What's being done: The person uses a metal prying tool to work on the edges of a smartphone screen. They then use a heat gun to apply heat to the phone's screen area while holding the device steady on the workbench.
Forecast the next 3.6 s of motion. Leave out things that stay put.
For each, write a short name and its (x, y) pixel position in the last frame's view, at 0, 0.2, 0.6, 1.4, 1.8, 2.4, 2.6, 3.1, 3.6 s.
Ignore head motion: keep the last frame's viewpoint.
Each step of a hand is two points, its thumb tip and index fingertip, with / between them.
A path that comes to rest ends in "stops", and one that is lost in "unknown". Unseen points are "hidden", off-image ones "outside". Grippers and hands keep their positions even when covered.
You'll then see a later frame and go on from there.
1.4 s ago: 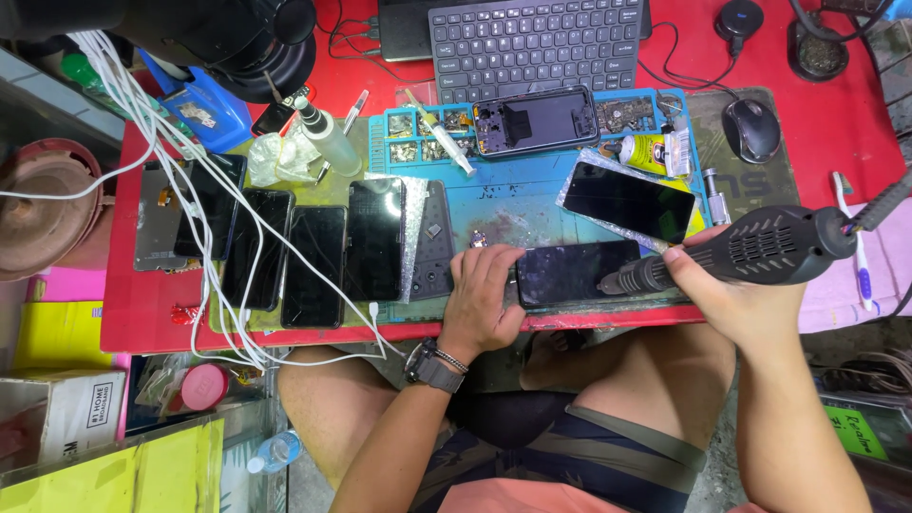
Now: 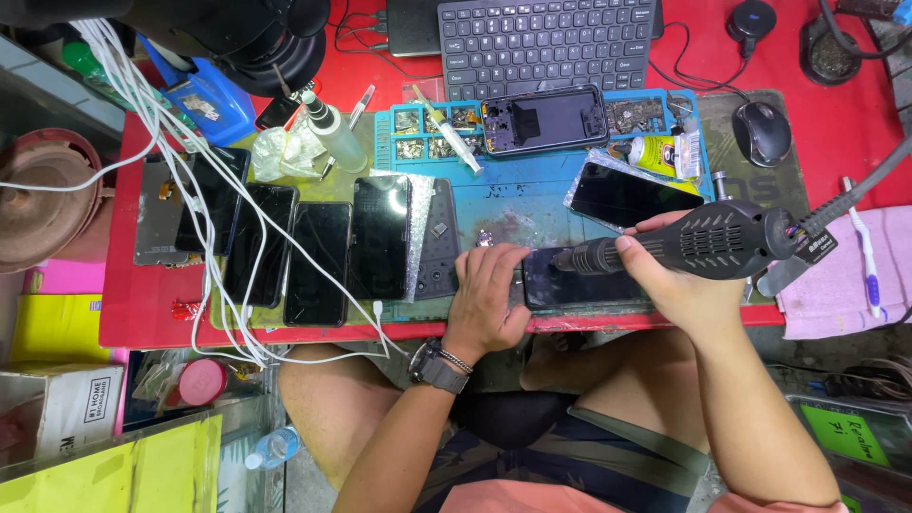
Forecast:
black heat gun: (690, 242) (695, 240) (710, 233) (734, 230) (777, 229) (793, 248) (796, 251) (809, 268) (785, 271)
right hand: (625, 237)/(638, 234) (633, 232)/(645, 230) (646, 224)/(659, 225) (677, 221)/(692, 224) (713, 217)/(730, 222) (730, 236)/(745, 241) (731, 240)/(748, 245) (741, 253)/(760, 261) (710, 261)/(724, 267)

